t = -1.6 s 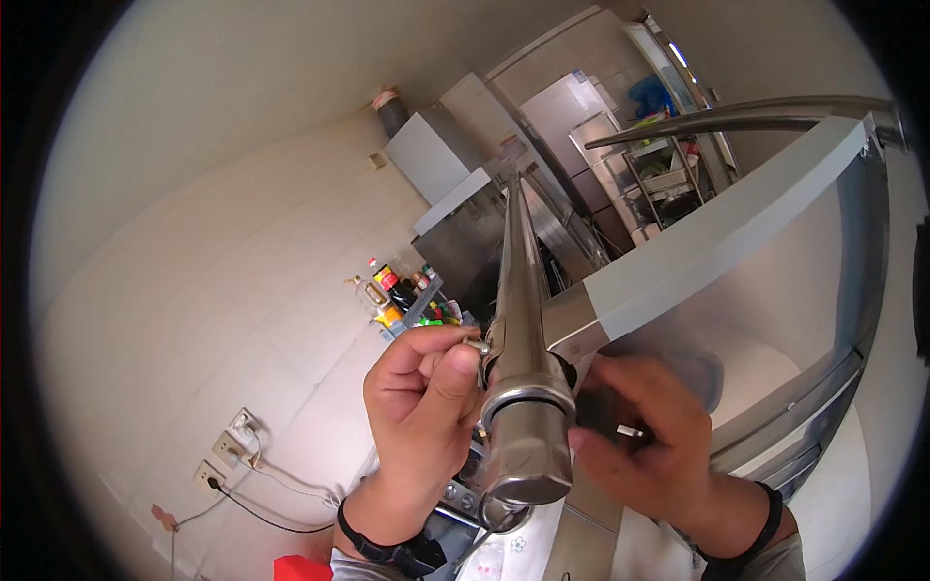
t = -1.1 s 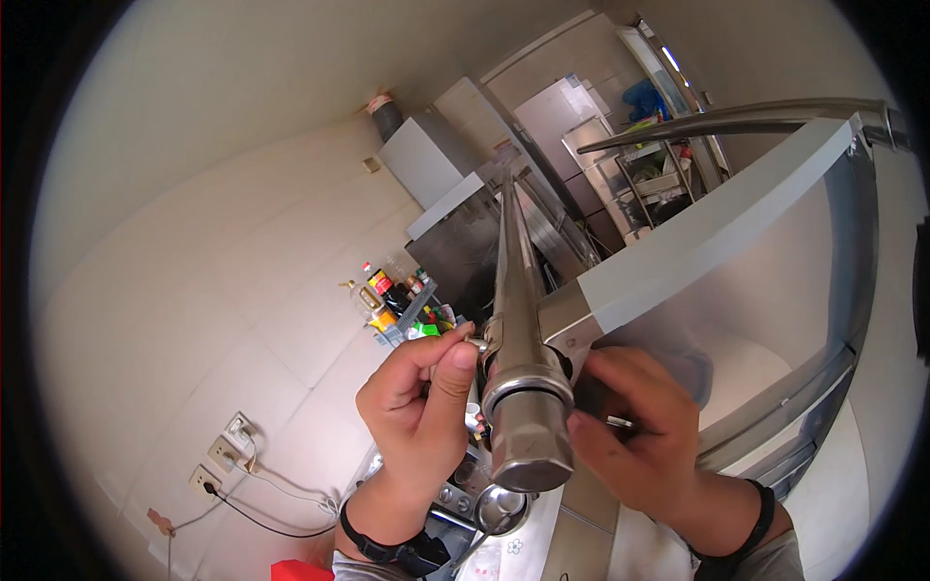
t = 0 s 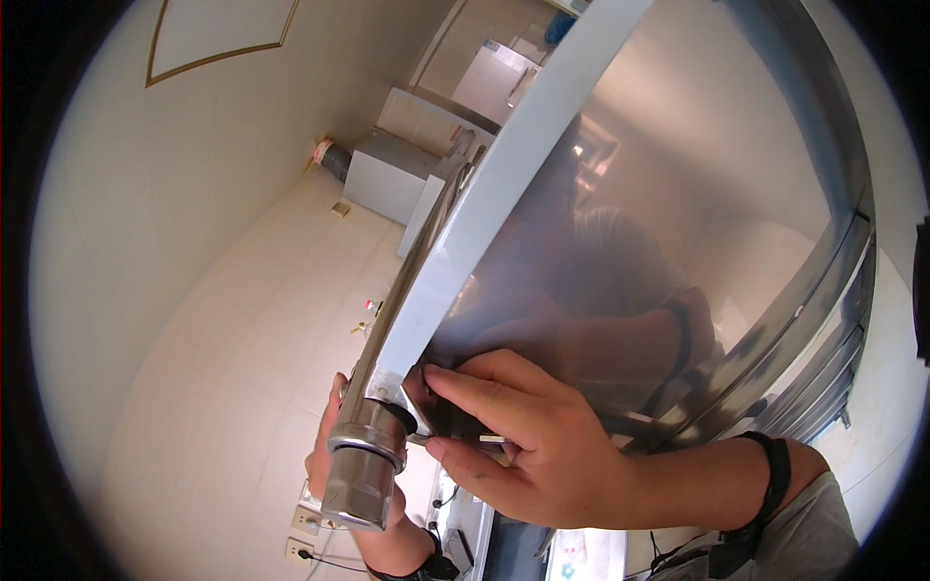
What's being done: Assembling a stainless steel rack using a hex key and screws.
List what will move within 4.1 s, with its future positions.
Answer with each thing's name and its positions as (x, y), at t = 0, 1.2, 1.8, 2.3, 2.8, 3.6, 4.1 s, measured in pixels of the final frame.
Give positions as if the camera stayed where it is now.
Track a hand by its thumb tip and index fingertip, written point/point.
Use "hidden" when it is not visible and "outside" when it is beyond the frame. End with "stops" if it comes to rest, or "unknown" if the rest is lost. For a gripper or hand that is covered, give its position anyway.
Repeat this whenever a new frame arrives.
stainless steel rack: (654, 261) (639, 254) (642, 235) (671, 363) (665, 359) (665, 350) (646, 321)
left hand: (382, 433)/(330, 391) (443, 420)/(345, 389) (449, 396)/(350, 377) (460, 375)/(360, 359) (455, 376)/(353, 362) (454, 366)/(360, 356) (462, 366)/(372, 352)
right hand: (444, 449)/(440, 376) (479, 445)/(458, 372) (563, 414)/(518, 384) (525, 263)/(509, 232) (505, 268)/(505, 241) (510, 259)/(505, 235) (533, 253)/(474, 228)

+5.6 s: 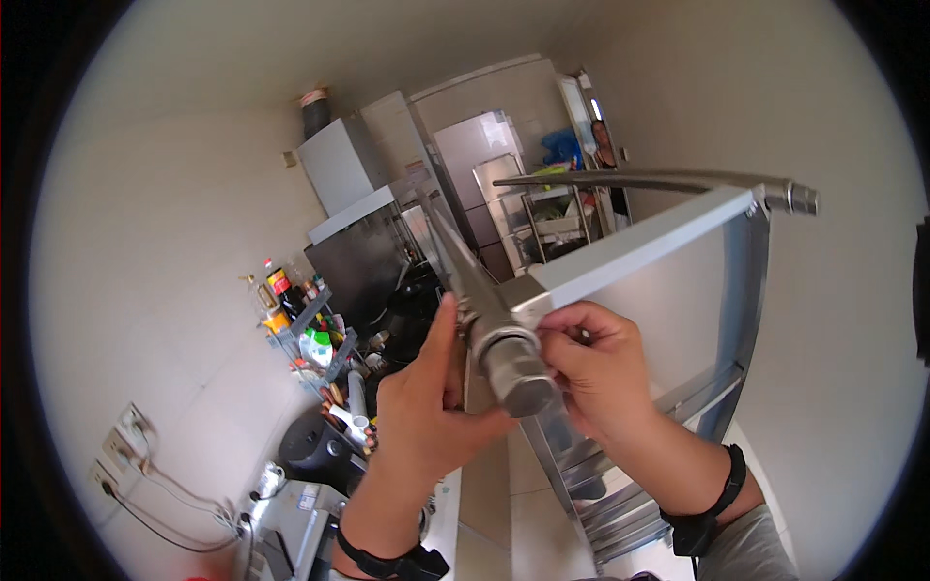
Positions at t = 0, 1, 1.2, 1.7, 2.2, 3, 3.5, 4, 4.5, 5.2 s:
stainless steel rack: (661, 341) (643, 366) (643, 366) (643, 366) (643, 366) (642, 335) (641, 332) (638, 337) (643, 340) (649, 340)
small silver nut: hidden hidden hidden (494, 520) (501, 469) (515, 334) stops
left hand: (507, 394)/(453, 299) (501, 411)/(409, 350) (412, 469)/(470, 421) (455, 501)/(497, 481) (510, 545)/(495, 488) (499, 360)/(430, 314) (500, 361)/(432, 311) stops
right hand: (539, 333)/(535, 321) (540, 419)/(541, 388) (531, 449)/(527, 423) (518, 530)/(503, 513) (541, 524)/(536, 513) (519, 350)/(526, 328) (524, 338)/(517, 332) (525, 337)/(513, 338) (526, 349)/(520, 333) (528, 342)/(523, 321)

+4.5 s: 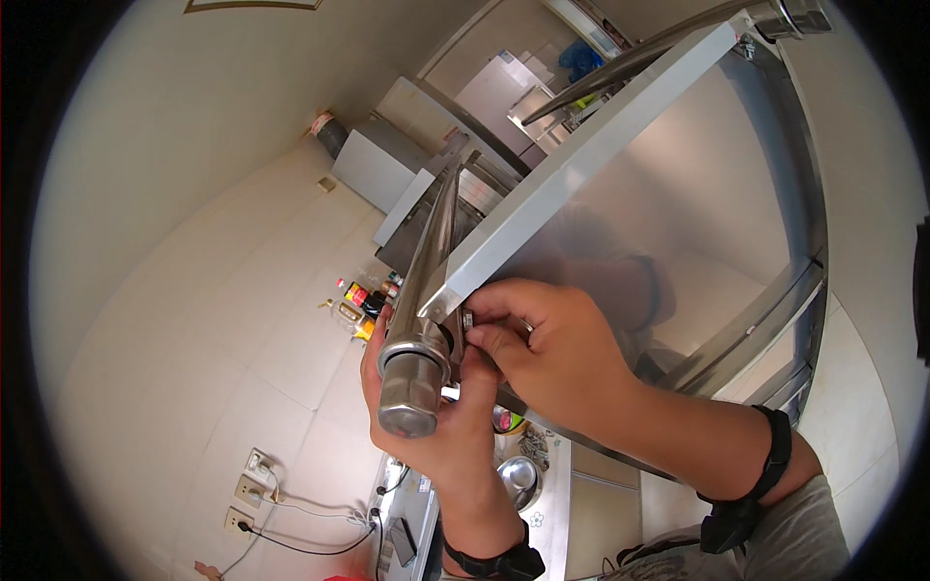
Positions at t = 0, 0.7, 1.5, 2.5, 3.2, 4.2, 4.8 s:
stainless steel rack: (661, 269) (668, 267) (666, 270) (668, 265) (669, 284) (678, 285) (671, 335)
left hand: (468, 348)/(389, 316) (467, 351)/(384, 321) (469, 357)/(384, 326) (467, 362)/(380, 326) (462, 357)/(358, 331) (513, 385)/(383, 338) (460, 361)/(419, 290)
right hand: (485, 330)/(476, 313) (482, 322)/(473, 300) (482, 315)/(472, 309) (476, 333)/(468, 318) (684, 425)/(676, 419) (768, 499)/(760, 500) (589, 561)/(554, 567)

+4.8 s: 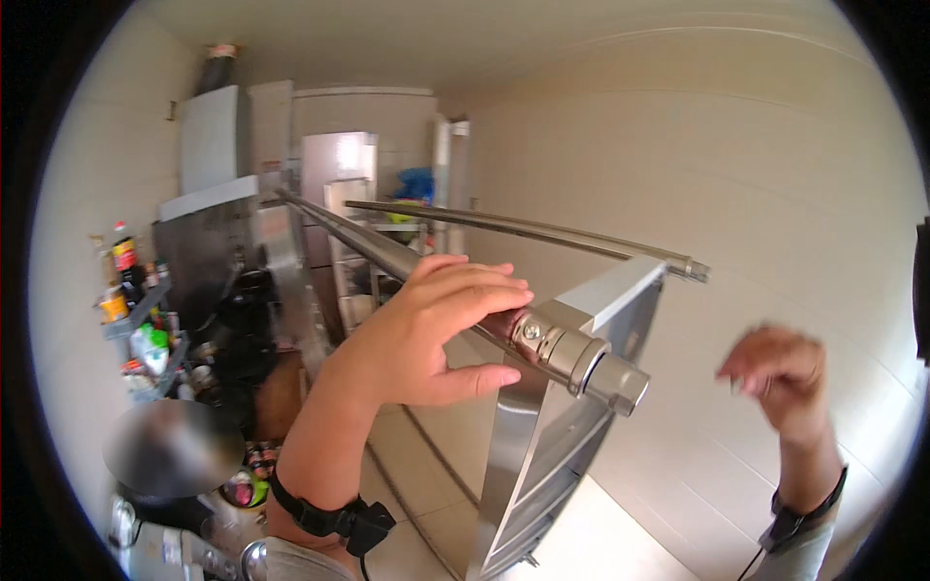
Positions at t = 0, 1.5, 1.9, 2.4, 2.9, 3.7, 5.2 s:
stainless steel rack: (559, 407) (499, 411) (503, 412) (492, 417) (489, 420) (490, 427) (478, 429)
metal hex key: (725, 382) hidden hidden hidden hidden (548, 288) (531, 324)
silver screw: (532, 333) (554, 346) (575, 350) (566, 347) (556, 344) (557, 349) hidden
left hand: (504, 378)/(525, 297) (539, 374)/(529, 325) (540, 376)/(533, 320) (531, 372)/(522, 328) (536, 376)/(530, 324) (537, 379)/(537, 313) (556, 344)/(554, 337)
right hand: (733, 389)/(737, 386) (574, 324)/(566, 324) (614, 320)/(588, 330) (562, 340)/(549, 333) (587, 343)/(568, 338) (581, 264)/(570, 254) (548, 332)/(532, 301)

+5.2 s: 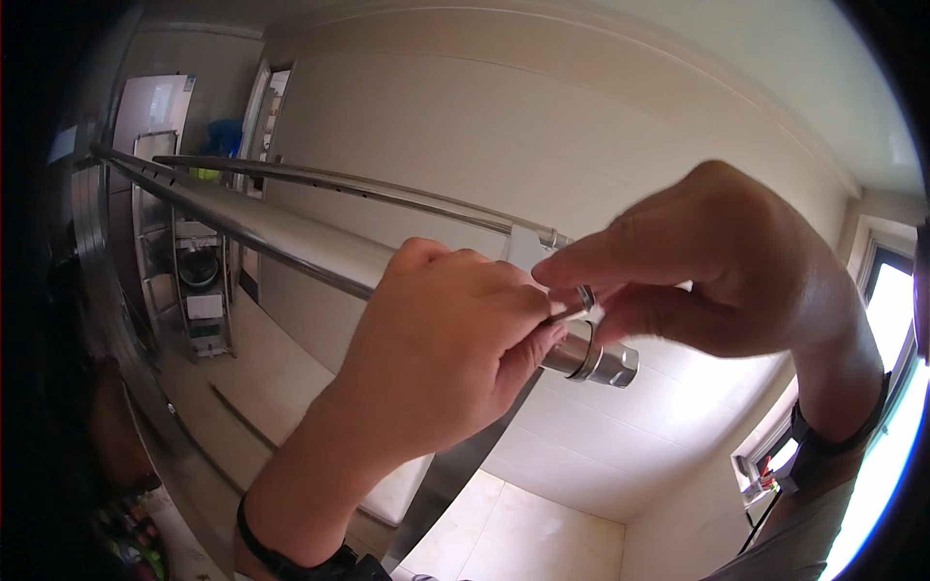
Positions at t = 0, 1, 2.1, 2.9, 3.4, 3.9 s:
stainless steel rack: (480, 443) (469, 421) (448, 419) (451, 423) (443, 423) (442, 417)
left hand: (554, 325)/(549, 317) (546, 335)/(533, 329) (548, 325)/(544, 332) (558, 327)/(549, 322) (553, 334)/(526, 336) (563, 345)/(543, 330)
right hand: (598, 317)/(573, 283) (615, 316)/(593, 287) (556, 300)/(608, 353) (546, 275)/(606, 282) (606, 287)/(611, 262) (607, 296)/(658, 278)

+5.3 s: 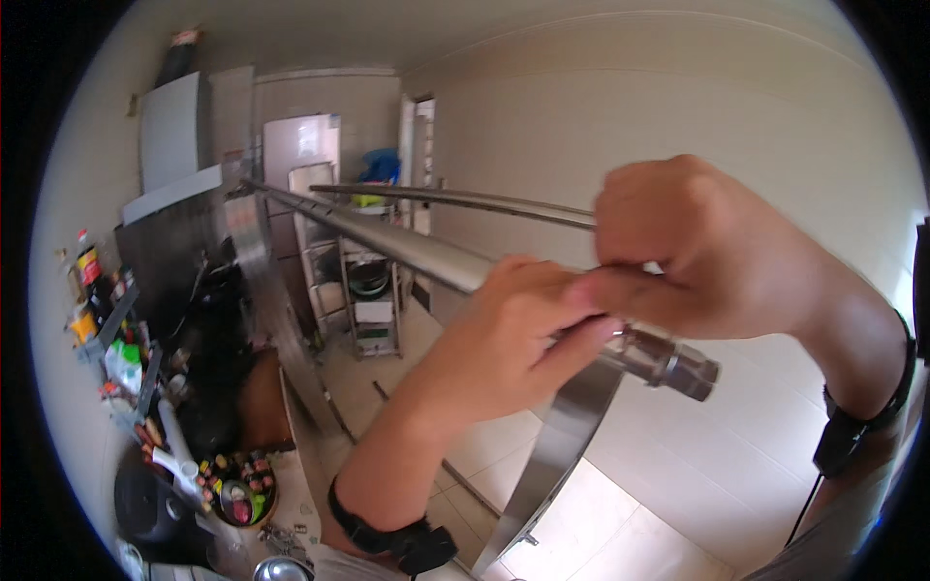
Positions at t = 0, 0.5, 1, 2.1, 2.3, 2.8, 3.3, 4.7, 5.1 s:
stainless steel rack: (574, 414) (577, 408) (567, 395) stops
metal hex key: hidden (808, 424) hidden hidden hidden hidden hidden (659, 213) (658, 216)
left hand: (611, 328)/(605, 325) (605, 367)/(628, 318) (452, 501)/(445, 486) (303, 535)/(299, 528) (311, 531)/(306, 524) (305, 513)/(301, 509) outside/(540, 579) (625, 290)/(621, 286) (620, 296)/(616, 288)
right hand: (600, 286)/(645, 272) (833, 392)/(823, 403) (603, 529)/(608, 532) (655, 575)/(662, 572) (639, 571)/(645, 568) (633, 564)/(641, 559) (646, 531)/(637, 529) (657, 212)/(654, 210) (656, 217)/(654, 216)

